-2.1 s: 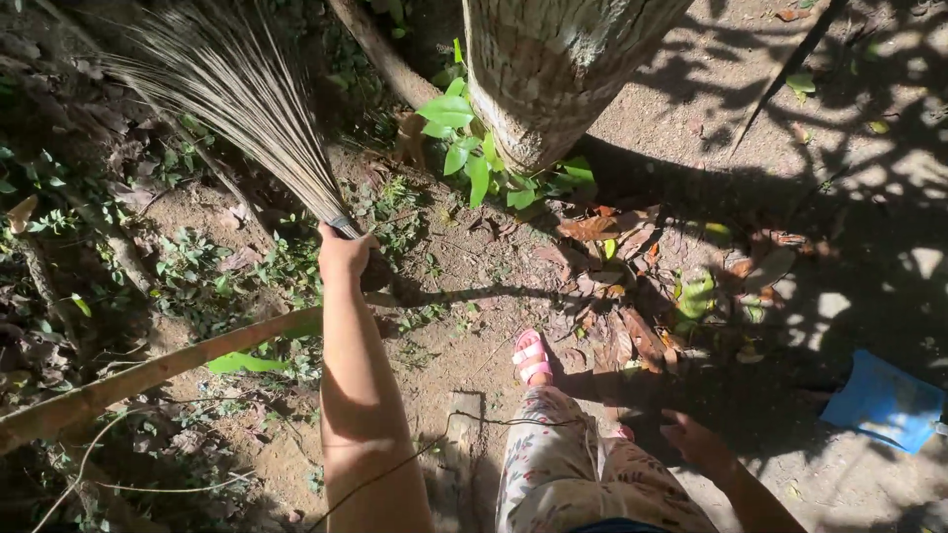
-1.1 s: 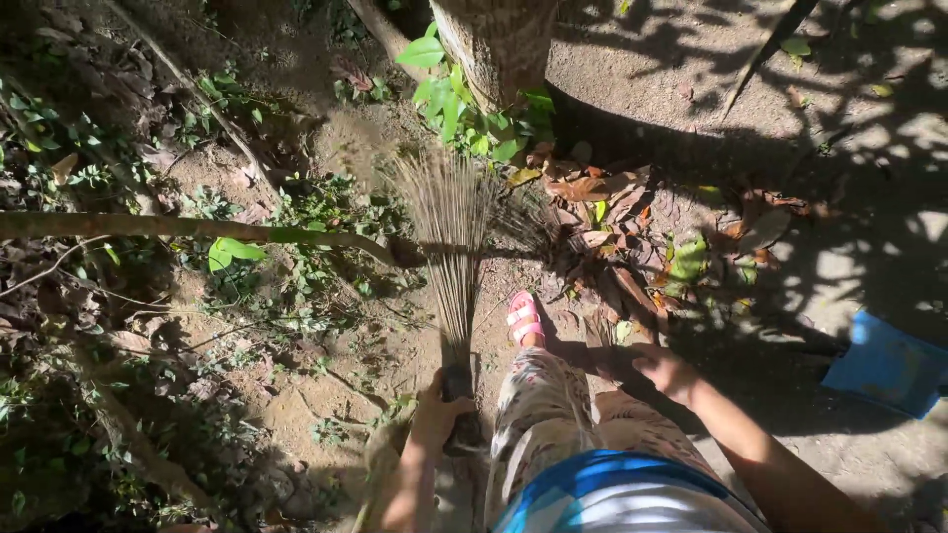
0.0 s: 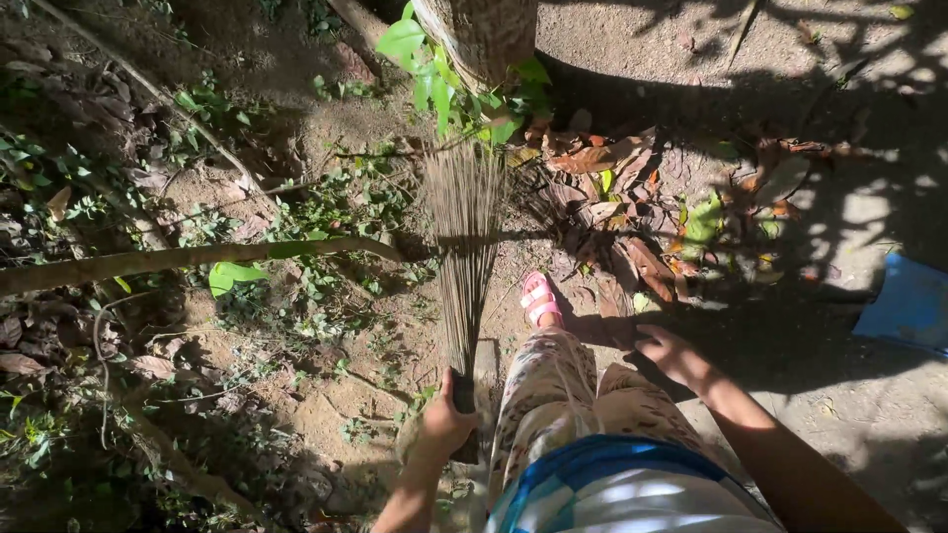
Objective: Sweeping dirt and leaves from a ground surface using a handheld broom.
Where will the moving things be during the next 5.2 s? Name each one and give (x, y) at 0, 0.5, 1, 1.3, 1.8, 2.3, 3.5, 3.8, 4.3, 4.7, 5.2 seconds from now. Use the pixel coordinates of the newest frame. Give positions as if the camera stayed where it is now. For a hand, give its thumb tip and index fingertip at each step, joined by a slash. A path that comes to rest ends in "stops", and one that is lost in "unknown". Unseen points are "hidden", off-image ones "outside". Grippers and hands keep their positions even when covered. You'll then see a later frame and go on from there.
stick broom: (464, 289) (435, 300) (607, 362) (512, 402) (593, 436) (717, 519) outside outside outside outside outside
left hand: (470, 419)/(439, 368) (473, 409)/(444, 381) (592, 477)/(571, 430) (533, 516)/(512, 477) outside/(569, 497) outside/(646, 532) outside (800, 478)/(778, 432) (844, 408)/(819, 377) (841, 379)/(810, 352) (895, 281)/(865, 262)
right hand: (636, 345)/(636, 328) (701, 415)/(703, 394) (732, 475)/(736, 454) (704, 476)/(703, 452) (705, 488)/(704, 466) (681, 515)/(675, 497) outside outside outside outside outside

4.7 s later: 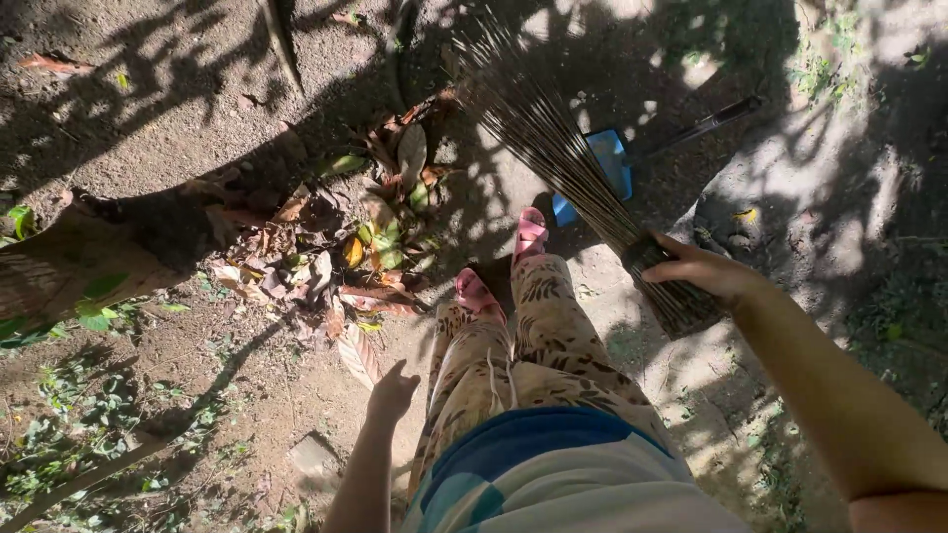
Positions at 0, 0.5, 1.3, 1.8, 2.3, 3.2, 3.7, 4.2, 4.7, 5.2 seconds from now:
stick broom: (581, 185) outside outside outside (493, 97) (505, 114) outside outside outside outside
left hand: (419, 374)/(403, 357) (414, 265)/(400, 255) (487, 142)/(463, 142) (495, 112)/(477, 112) (513, 246)/(491, 247) (500, 252)/(478, 251) (476, 184)/(465, 188) (484, 89)/(469, 94) (436, 42)/(424, 47) outside/(396, 4)
right hand: (648, 278)/(645, 239) (655, 65)/(652, 56) outside outside (621, 69)/(588, 90) (683, 85)/(631, 94) outside outside outside outside

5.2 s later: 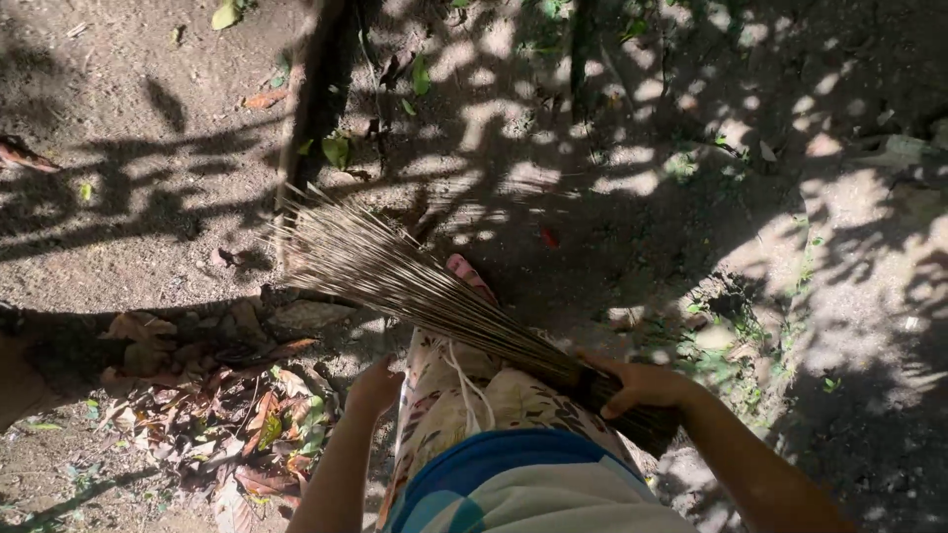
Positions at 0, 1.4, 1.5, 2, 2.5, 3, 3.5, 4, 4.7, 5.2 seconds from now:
stick broom: (459, 315) (559, 159) (540, 187) outside (509, 155) outside outside (544, 30) outside (542, 15)
left hand: (404, 373)/(394, 351) (427, 330)/(408, 315) (442, 320)/(425, 305) (482, 300)/(458, 290) (479, 272)/(461, 269) (436, 205)/(420, 196) (454, 176)/(435, 178) (524, 231)/(498, 234) (559, 282)/(536, 289) (517, 315)/(496, 316)
right hand: (607, 412)/(579, 352) (641, 217)/(600, 204) (668, 253)/(637, 223) (661, 27)/(652, 39) (670, 189)/(626, 164) outside outside (670, 28)/(637, 31) (581, 7)/(583, 14) (625, 51)/(611, 66)

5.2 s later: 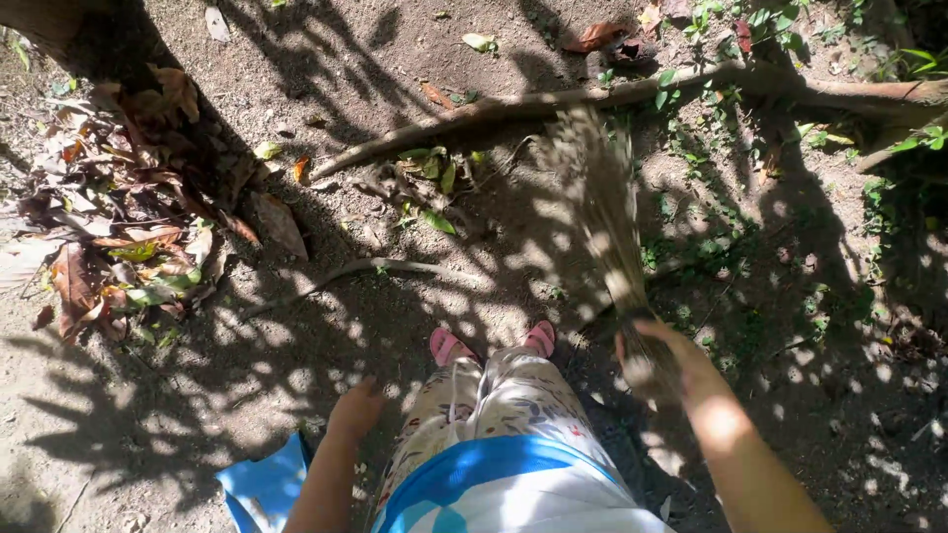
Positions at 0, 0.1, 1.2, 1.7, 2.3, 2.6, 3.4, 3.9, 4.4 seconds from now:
stick broom: (615, 252) (587, 244) (318, 313) (327, 334) (395, 170) (659, 77) outside (535, 43) outside
left hand: (386, 396)/(373, 379) (376, 388)/(363, 370) (350, 353)/(385, 354) (324, 345)/(350, 346) (364, 292)/(387, 288) (412, 229)/(427, 232) (465, 116)/(471, 122) (439, 130)/(447, 133) (425, 179)/(429, 178)
right hand: (634, 327)/(619, 326) (585, 300)/(573, 304) (389, 373)/(380, 397) (313, 377)/(315, 394) (474, 289)/(468, 251) (672, 168)/(677, 146) (669, 90)/(679, 77) (638, 123)/(613, 99) outside

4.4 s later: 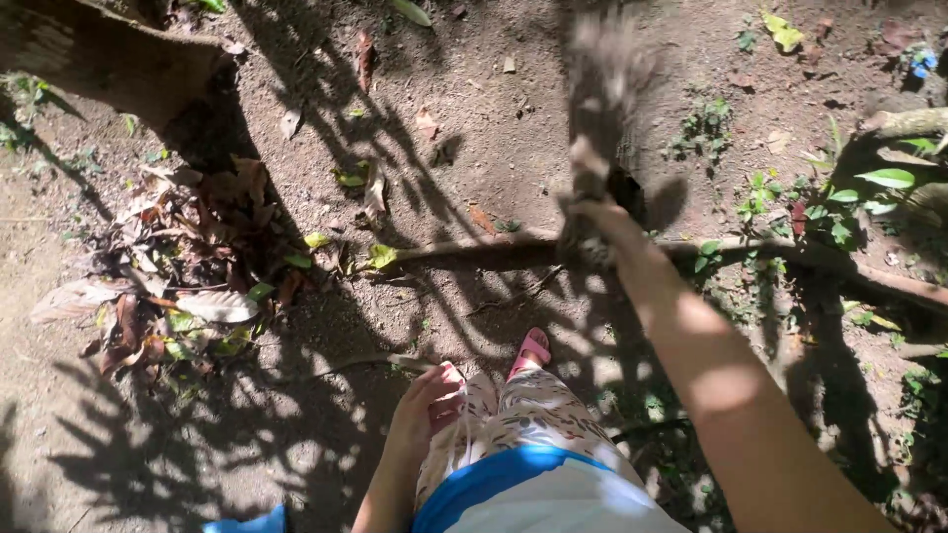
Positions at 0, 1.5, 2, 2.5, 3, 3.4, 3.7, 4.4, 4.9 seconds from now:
stick broom: (595, 148) (362, 421) (238, 403) (291, 400) (402, 234) (606, 126) (675, 58) (770, 118) outside
left hand: (437, 382)/(443, 369) (347, 433)/(363, 421) (294, 426)/(309, 423) (321, 409)/(339, 416) (388, 340)/(414, 325) (478, 226)/(487, 228) (423, 190)/(415, 191) (472, 79)/(470, 79) outside
right hand: (573, 222)/(570, 217) (323, 468)/(329, 450) (289, 521)/(312, 454) (317, 459)/(315, 449) (458, 389)/(470, 320) (605, 252)/(619, 216) (683, 184)/(690, 165) (698, 156)/(718, 162) outside/(913, 3)

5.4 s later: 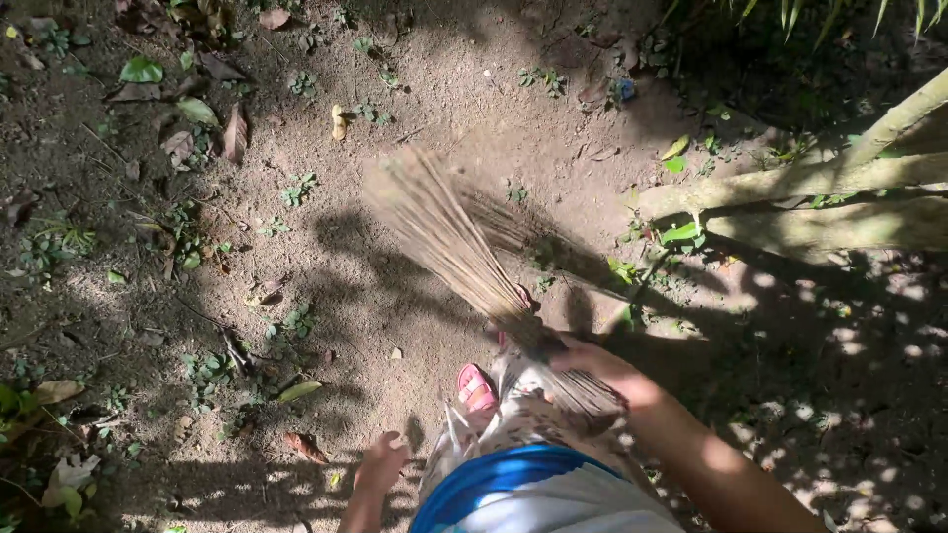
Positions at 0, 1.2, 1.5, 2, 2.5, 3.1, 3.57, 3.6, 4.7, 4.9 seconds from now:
stick broom: (486, 281) (607, 185) (644, 131) (601, 62) (651, 5) outside outside outside outside outside
left hand: (408, 442)/(397, 428) (397, 400)/(389, 386) (400, 329)/(388, 317) (420, 257)/(410, 249) (401, 274)/(389, 269) (409, 245)/(398, 239) (375, 221)/(364, 220) (373, 215)/(363, 213) (421, 4)/(408, 6) (411, 35)/(398, 45)
right hand: (557, 357)/(535, 331) (619, 276)/(600, 283) (646, 138)/(629, 145) (671, 172)/(656, 153) (640, 52)/(640, 41) (611, 43)/(596, 63) outside/(469, 6) outside/(481, 1) outside outside

